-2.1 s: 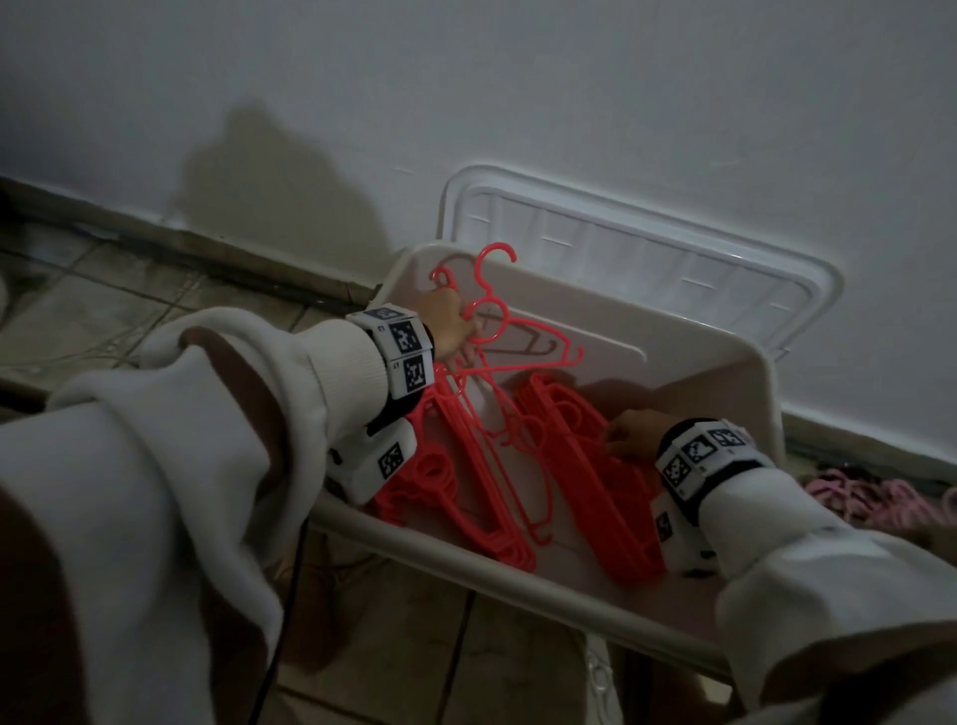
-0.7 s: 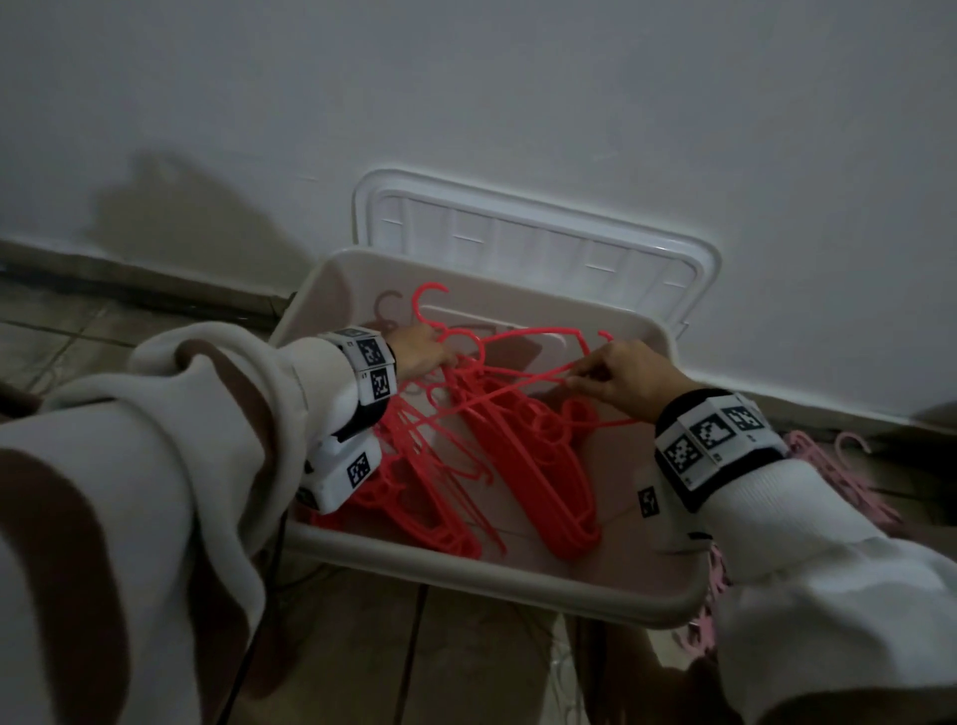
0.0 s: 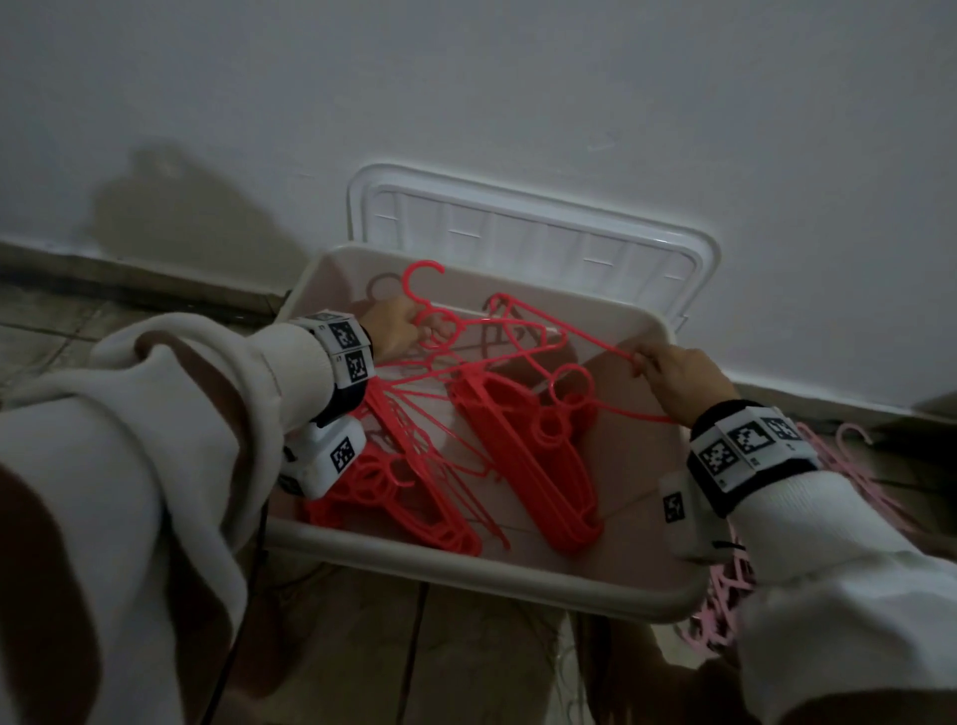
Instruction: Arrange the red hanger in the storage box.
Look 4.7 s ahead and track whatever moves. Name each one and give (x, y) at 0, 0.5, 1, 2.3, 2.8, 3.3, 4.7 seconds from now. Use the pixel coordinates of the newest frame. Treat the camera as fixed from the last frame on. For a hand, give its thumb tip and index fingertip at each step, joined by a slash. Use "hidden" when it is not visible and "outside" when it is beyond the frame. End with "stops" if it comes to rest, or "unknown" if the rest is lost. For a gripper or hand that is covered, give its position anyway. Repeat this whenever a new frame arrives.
red plastic hanger: (443, 344) (439, 331) (435, 335) (374, 330) (369, 331) (371, 317) (382, 342)
red plastic hanger: (577, 365) (593, 331) (565, 268) hidden hidden hidden hidden
red plastic hanger: hidden hidden hidden (441, 439) (446, 407) (447, 364) (388, 344)
left hand: (420, 333)/(437, 334) (412, 319)/(431, 295) (423, 322)/(443, 330) (368, 296)/(373, 307) (361, 299)/(374, 309) (363, 285)/(373, 297) (389, 324)/(381, 335)
right hand: (635, 354)/(632, 373) (656, 323)/(664, 338) (611, 304)/(603, 322) (448, 486)/(432, 448) (454, 407)/(438, 360) (471, 362)/(454, 324) (479, 352)/(470, 305)

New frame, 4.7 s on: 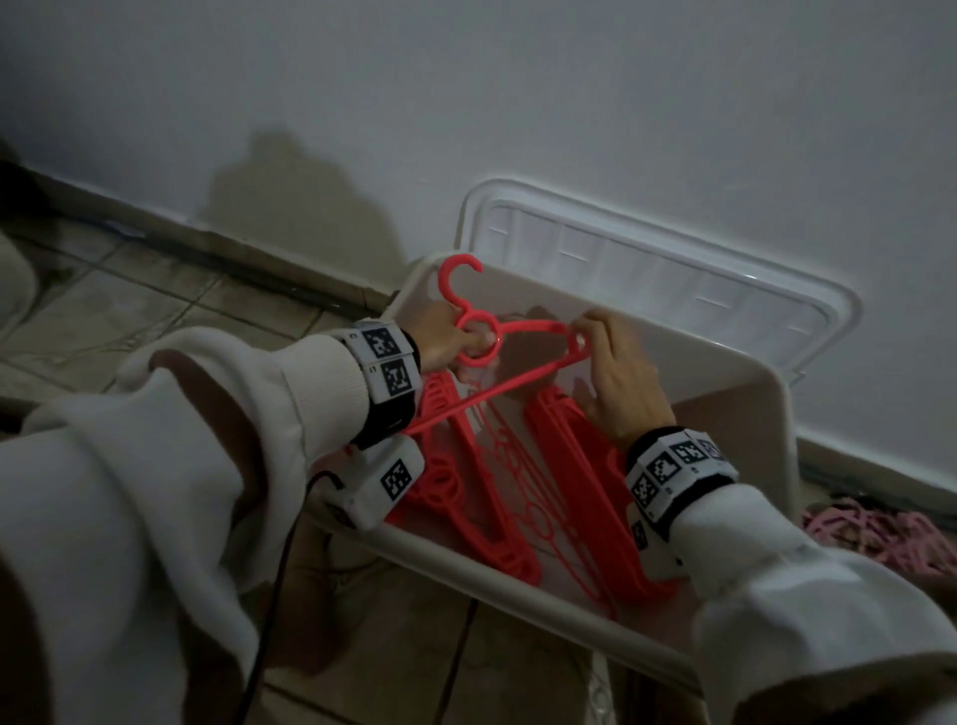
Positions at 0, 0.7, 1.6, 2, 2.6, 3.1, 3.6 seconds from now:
red plastic hanger: (481, 356) (471, 354) (521, 377) (515, 381) (481, 363) (476, 338) (494, 356)
red plastic hanger: (486, 359) (480, 362) (531, 384) (522, 386) (486, 367) (482, 342) (500, 363)
red plastic hanger: (529, 486) (530, 464) (579, 403) (534, 394) (490, 369) (487, 348) (507, 374)
red plastic hanger: (547, 523) (547, 523) (547, 523) (547, 523) (545, 526) (556, 454) (587, 439)
left hand: (490, 338)/(484, 350) (485, 335)/(481, 345) (542, 357)/(553, 377) (533, 360)/(541, 363) (494, 336)/(498, 339) (484, 312)/(487, 317) (514, 333)/(504, 327)
right hand: (574, 379)/(571, 331) (526, 451)/(519, 454) (593, 367)/(581, 359) (575, 362)/(580, 348) (548, 555)/(523, 494) (556, 473)/(540, 457) (585, 396)/(573, 388)

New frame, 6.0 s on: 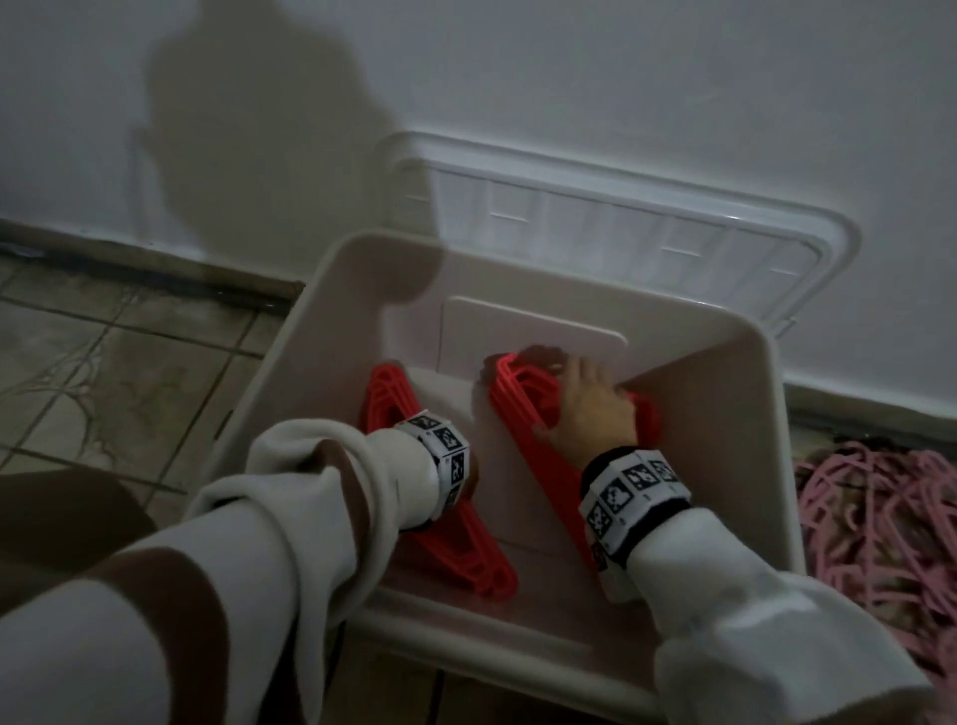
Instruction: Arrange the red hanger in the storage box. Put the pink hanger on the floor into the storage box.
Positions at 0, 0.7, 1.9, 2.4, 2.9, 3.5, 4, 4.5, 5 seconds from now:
bunch of pink hangers: hidden hidden outside outside (917, 574) outside outside outside outside
right hand: (533, 417)/(571, 359) (529, 433)/(570, 371) (938, 585)/outside (889, 549)/(941, 537) (818, 562)/(820, 534) (937, 652)/outside (937, 674)/outside (939, 665)/(941, 683) outside

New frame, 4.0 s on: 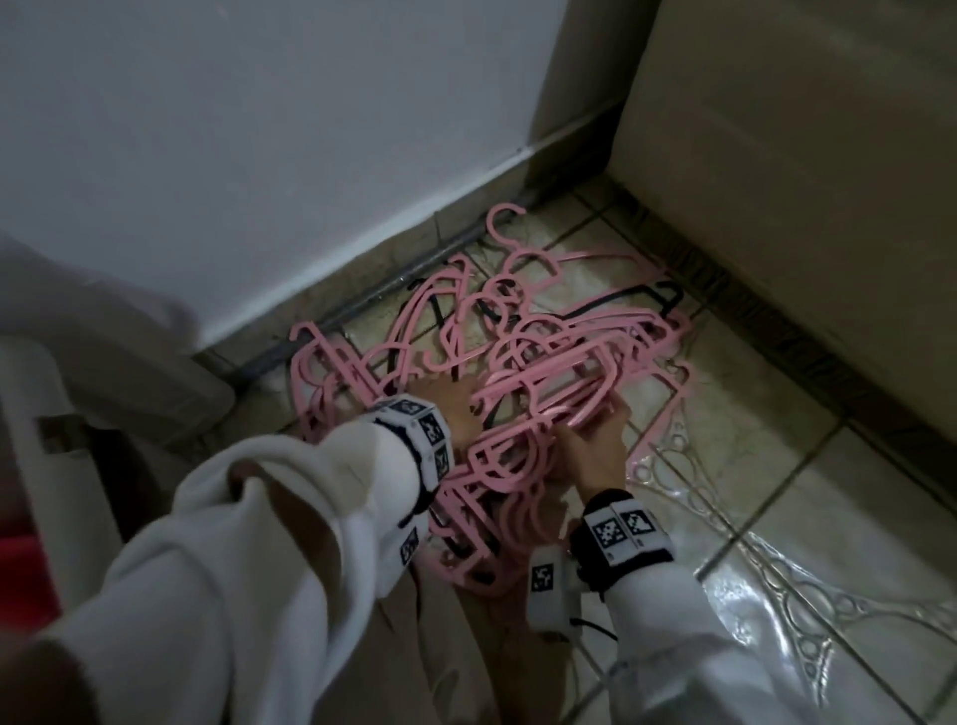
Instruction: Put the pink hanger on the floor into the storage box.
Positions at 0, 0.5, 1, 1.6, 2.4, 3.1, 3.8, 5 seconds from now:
bunch of pink hangers: (550, 389) (550, 389) (556, 338) (581, 271) hidden hidden hidden outside
black plastic hanger: (610, 311) hidden hidden hidden hidden (105, 683) hidden outside
left hand: (471, 419)/(478, 382) (497, 431)/(477, 379) (509, 395)/(486, 380) (556, 314)/(551, 264) outside unknown
right hand: (555, 426)/(608, 400) (554, 416)/(564, 427) (587, 328)/(572, 337) (596, 221)/(582, 237) unknown

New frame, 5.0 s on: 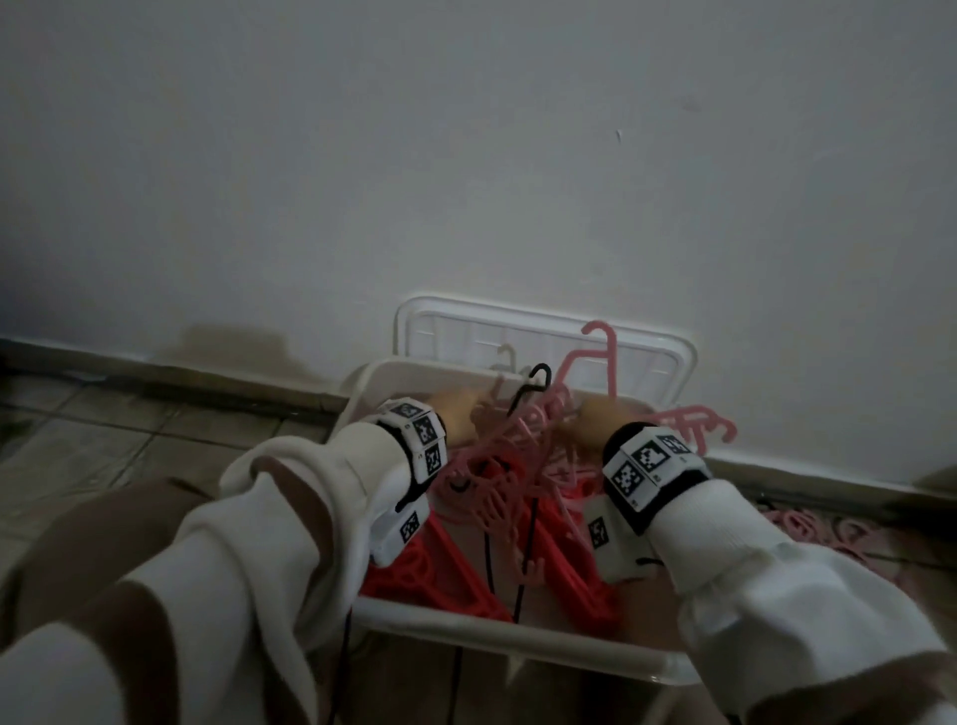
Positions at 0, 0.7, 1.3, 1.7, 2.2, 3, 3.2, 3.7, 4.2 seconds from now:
bunch of pink hangers: (531, 448) (515, 480) (485, 505) (485, 505) (469, 520) (481, 539) (481, 530) (479, 526) (475, 520)
black plastic hanger: (505, 478) (522, 487) (518, 476) (518, 476) (518, 476) (503, 480) (499, 455) (496, 369) (483, 381)
left hand: (481, 420)/(493, 409) (508, 420)/(513, 425) (448, 380)/(457, 374) (482, 458)/(502, 429) (429, 445)/(455, 435) (438, 532)/(471, 530) (430, 521)/(461, 519) (430, 493)/(457, 503) (462, 372)/(463, 375)
right hand: (550, 421)/(562, 429) (576, 448)/(585, 430) (529, 427)/(512, 416) (572, 461)/(552, 446) (508, 466)/(481, 454) (503, 468)/(505, 470) (505, 437)/(506, 431) (533, 359)/(533, 360) (544, 387)/(549, 382)

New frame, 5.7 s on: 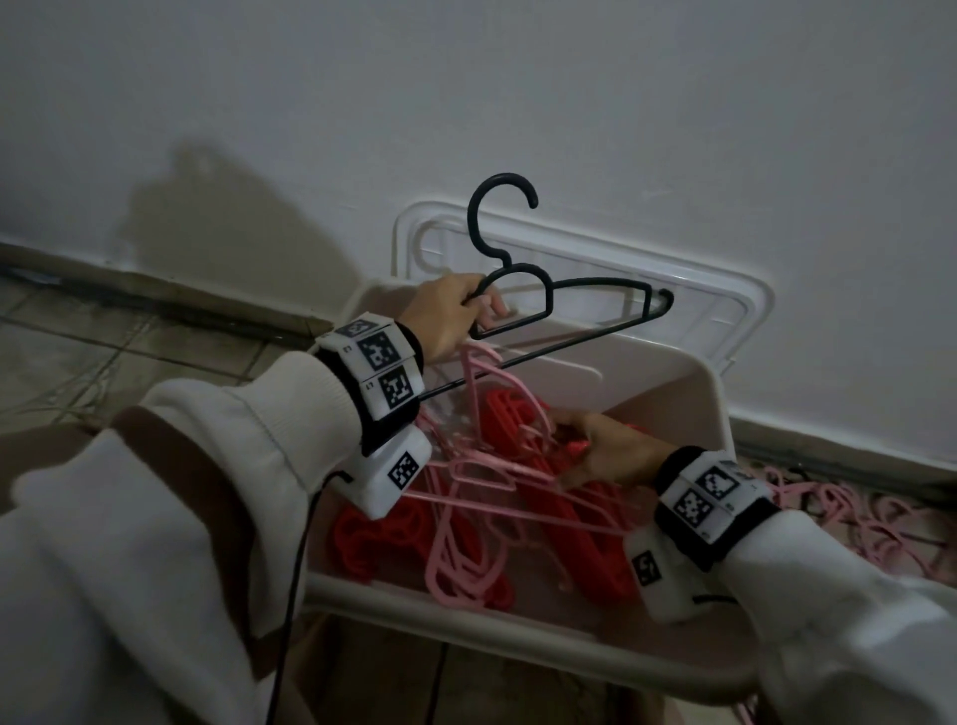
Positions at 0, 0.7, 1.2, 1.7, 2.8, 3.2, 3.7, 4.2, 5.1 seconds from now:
black plastic hanger: (516, 317) (499, 309) (493, 304) (490, 307) (493, 305) (493, 307) (475, 307) (467, 318) (473, 372)
pink plastic hanger: (516, 426) (529, 364) (555, 385) (582, 379) (591, 393) (561, 316) (571, 313) (575, 356) (507, 371)
left hand: (486, 295)/(503, 309) (465, 281)/(481, 295) (455, 279)/(474, 291) (455, 281)/(472, 295) (457, 280)/(474, 291) (468, 281)/(476, 287) (452, 278)/(462, 288) (454, 300)/(459, 322) (461, 344)/(469, 360)
right hand: (550, 481)/(531, 441) (568, 386)/(556, 368) (594, 411)/(593, 407) (608, 430)/(622, 419) (609, 390)/(586, 392) (601, 314)/(597, 299) (607, 277)/(593, 263) (604, 317)/(586, 335) (552, 321)/(539, 304)

